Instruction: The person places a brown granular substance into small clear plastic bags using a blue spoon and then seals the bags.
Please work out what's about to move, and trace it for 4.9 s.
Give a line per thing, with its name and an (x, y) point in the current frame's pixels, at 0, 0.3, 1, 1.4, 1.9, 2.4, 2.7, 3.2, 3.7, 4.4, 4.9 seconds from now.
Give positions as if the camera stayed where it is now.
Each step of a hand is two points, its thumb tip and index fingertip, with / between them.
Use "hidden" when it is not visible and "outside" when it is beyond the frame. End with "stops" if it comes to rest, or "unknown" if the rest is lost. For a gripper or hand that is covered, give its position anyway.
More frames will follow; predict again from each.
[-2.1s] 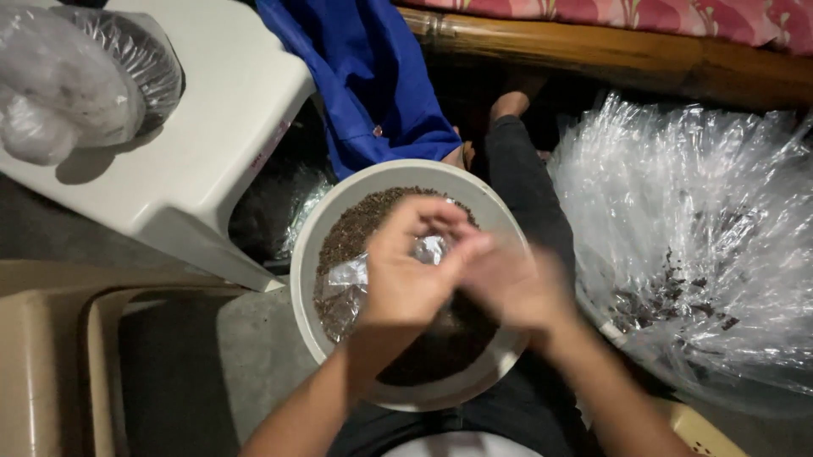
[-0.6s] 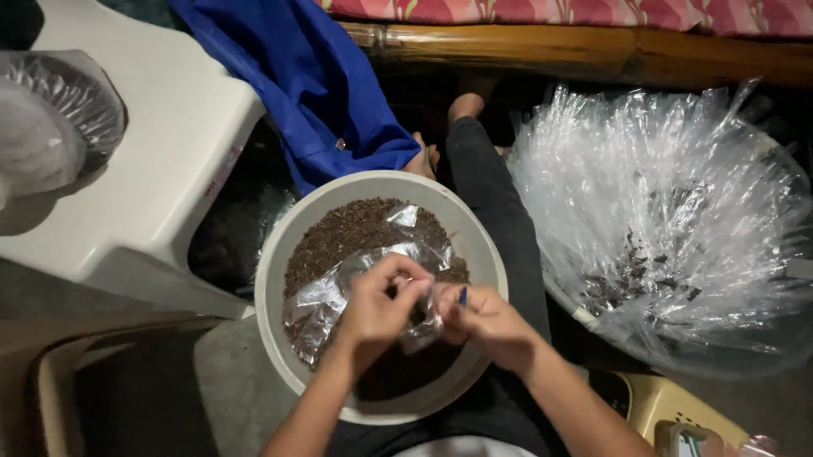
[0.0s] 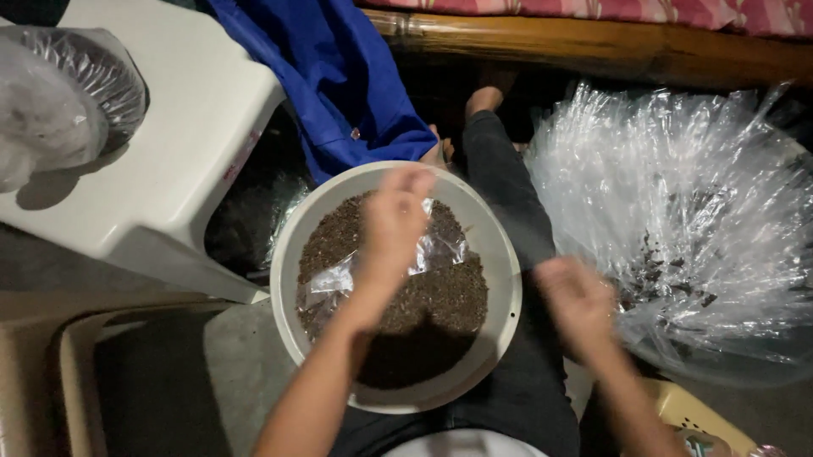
small blue spoon: hidden hidden (466, 258) (479, 249) (499, 236) (489, 252) (484, 260) (476, 272) (480, 306) (652, 257) (465, 274)
small clear plastic bag: (514, 239) (657, 225) hidden hidden hidden hidden hidden hidden hidden hidden hidden
small clear plastic bag: hidden hidden (416, 271) (415, 280) (437, 314) (445, 293) (432, 273) (445, 288) (438, 326) (647, 228) hidden
small clear plastic bag: hidden hidden (328, 279) (328, 279) (328, 279) (328, 279) (328, 279) (328, 279) (328, 279) (328, 279) (425, 282)
left hand: (424, 182)/(427, 183) (468, 263)/(468, 258) (445, 259)/(456, 246) (406, 275)/(363, 250) (464, 301)/(447, 267) (470, 319)/(462, 262) (410, 252)/(416, 245) (425, 281)/(441, 276) (445, 334)/(445, 329) (439, 269)/(444, 258) (465, 264)/(468, 261)
right hand: (542, 279)/(544, 273) (645, 248)/(641, 248) (442, 273)/(429, 250) (436, 285)/(429, 290) (503, 237)/(485, 241) (470, 289)/(467, 270) (474, 312)/(473, 307) (457, 279)/(464, 275) (461, 318)/(460, 312) (636, 260)/(644, 259) (459, 280)/(449, 244)

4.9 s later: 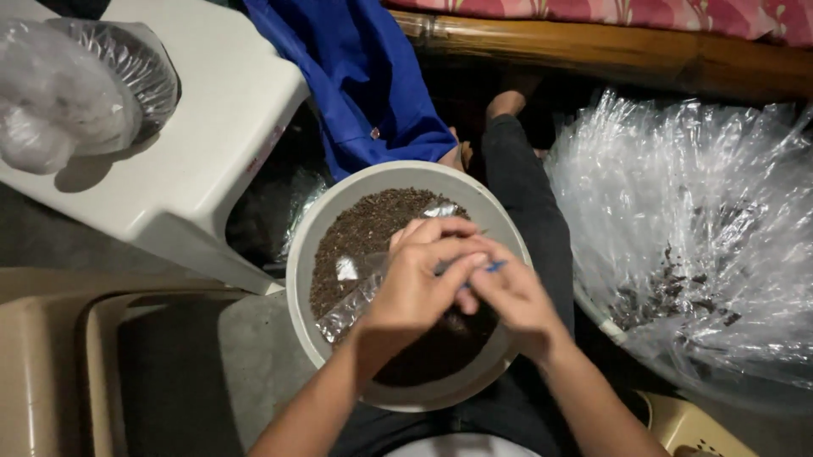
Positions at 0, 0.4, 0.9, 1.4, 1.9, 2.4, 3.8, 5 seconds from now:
small blue spoon: (483, 268) (498, 256) (522, 236) hidden hidden hidden hidden hidden
small clear plastic bag: (445, 273) (416, 287) (450, 313) (469, 292) (448, 278) (483, 271) (436, 253) hidden
left hand: (484, 257)/(488, 255) (420, 280)/(378, 253) (479, 298)/(464, 271) (500, 298)/(489, 249) (432, 244)/(436, 240) (451, 270)/(444, 286) (388, 198)/(389, 191) (467, 258)/(471, 249)
right hand: (476, 274)/(468, 238) (444, 288)/(446, 298) (522, 239)/(508, 245) (494, 262)/(490, 262) (452, 338)/(437, 329) (473, 296)/(470, 292) (471, 314)/(469, 316) (449, 275)/(436, 261)

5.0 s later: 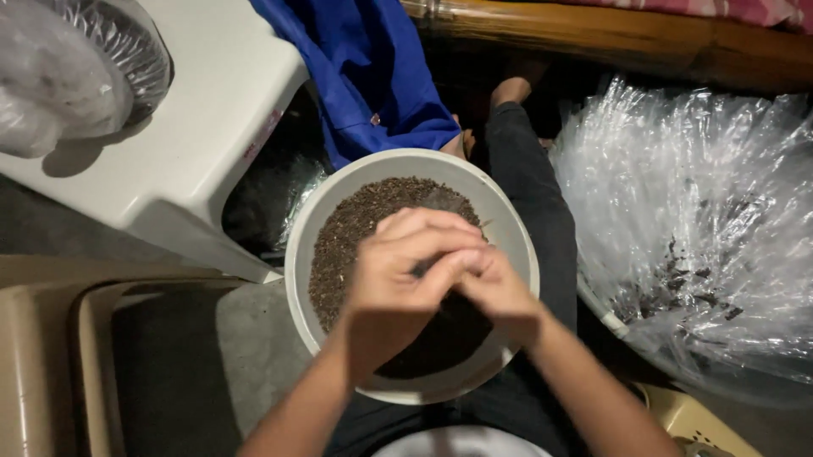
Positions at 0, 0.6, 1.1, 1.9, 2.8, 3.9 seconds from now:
small clear plastic bag: hidden (442, 335) (437, 275) (472, 262) (439, 310) (714, 236)
left hand: (476, 257)/(481, 247) (468, 311)/(453, 303) (468, 239)/(439, 219) (432, 276)/(459, 266) (433, 288)/(436, 293) (434, 246)/(434, 245)
right hand: (453, 272)/(440, 258) (502, 229)/(492, 250) (433, 311)/(422, 298) (471, 276)/(462, 257) (452, 320)/(445, 315) (698, 263)/(715, 257)

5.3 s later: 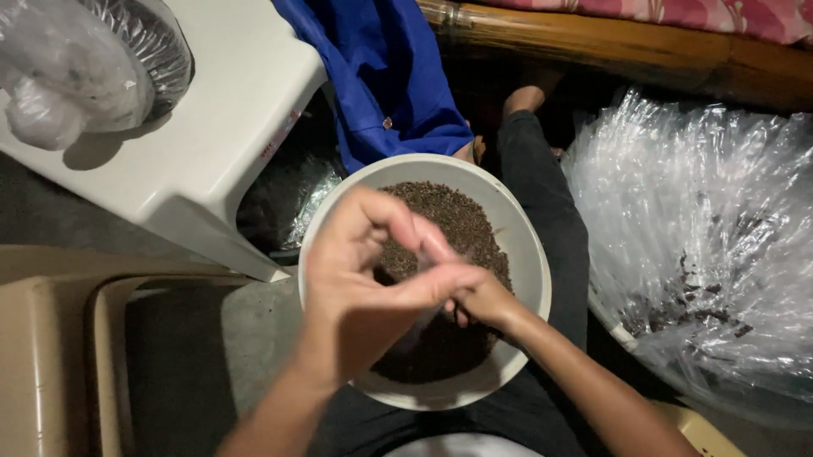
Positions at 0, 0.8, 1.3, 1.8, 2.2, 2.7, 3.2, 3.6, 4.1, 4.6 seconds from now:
small blue spoon: hidden hidden hidden (504, 267) (518, 274) (500, 278) (485, 283) (493, 287) (473, 317) hidden
small clear plastic bag: (423, 298) (462, 287) (462, 272) (511, 264) (509, 289) (503, 280) (486, 284) (483, 286) (452, 278) (738, 234)
left hand: (466, 281)/(417, 250) (492, 261)/(468, 240) (434, 243)/(437, 243) (482, 298)/(500, 293) (475, 299)/(487, 303) (481, 289)/(486, 273) (447, 295)/(460, 280) (467, 295)/(476, 279) (404, 239)/(408, 245) (414, 237)/(409, 220)
right hand: (455, 284)/(447, 292) (446, 311)/(438, 290) (501, 306)/(497, 299) (498, 266)/(498, 268) (502, 274)/(507, 266) (498, 281)/(486, 280) (488, 286)/(490, 272) (479, 296)/(478, 294) (467, 313)/(465, 318) (711, 261)/(717, 261)

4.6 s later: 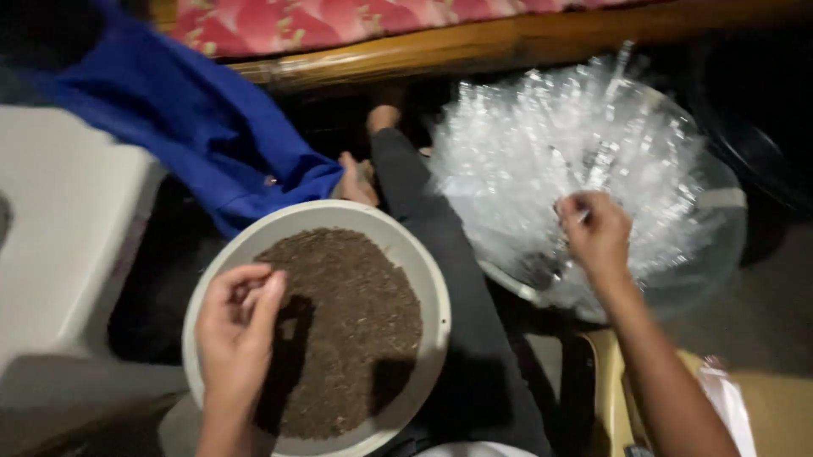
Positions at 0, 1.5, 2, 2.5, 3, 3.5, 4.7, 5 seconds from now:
folded bundle of empty plastic bags: hidden (701, 401) (625, 311) (364, 349) (343, 397) (363, 315) (263, 304) (225, 320)
clear wrapper with orange print: hidden hidden hidden hidden hidden (441, 219) (306, 345) (318, 348)
left hand: (280, 290)/(271, 276) (296, 341)/(291, 333) (390, 329)/(390, 312) (374, 331)/(393, 326) (360, 309)/(383, 303) (357, 343)/(379, 335) (280, 287)/(266, 289) (315, 302)/(305, 267)
right hand: (563, 212)/(568, 210) (715, 410)/(726, 417) (625, 354)/(636, 319) (390, 288)/(391, 282) (375, 330)/(372, 331) (462, 180)/(467, 168) (346, 390)/(363, 383) (338, 357)/(333, 352)

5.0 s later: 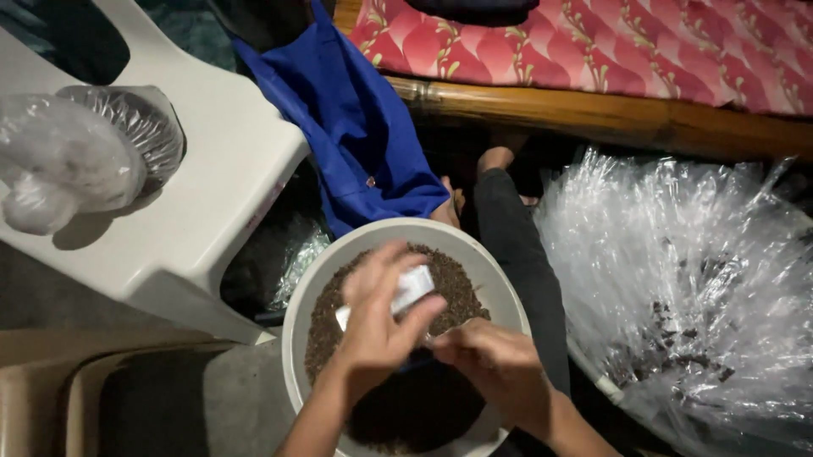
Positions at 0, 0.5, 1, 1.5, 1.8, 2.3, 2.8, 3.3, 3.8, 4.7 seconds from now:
clear wrapper with orange print: (429, 340) (402, 340) (425, 318) (414, 321) (421, 316) (437, 324) (439, 310) (441, 307) (437, 308) (368, 164)
left hand: (437, 297)/(428, 262) (386, 254)/(396, 279) (427, 338)/(444, 312) (423, 309)/(397, 310) (432, 332)/(435, 310) (448, 319)/(443, 315) (431, 314)/(432, 307) (432, 316)/(437, 304) (434, 316)/(434, 318) (365, 344)/(361, 331)
right hand: (445, 354)/(443, 349) (428, 369)/(423, 364) (436, 323)/(435, 317) (428, 336)/(431, 330) (427, 342)/(434, 336) (457, 304)/(449, 303) (446, 325)/(446, 310) (447, 320)/(440, 313) (451, 323)/(443, 309) (417, 187)/(416, 167)

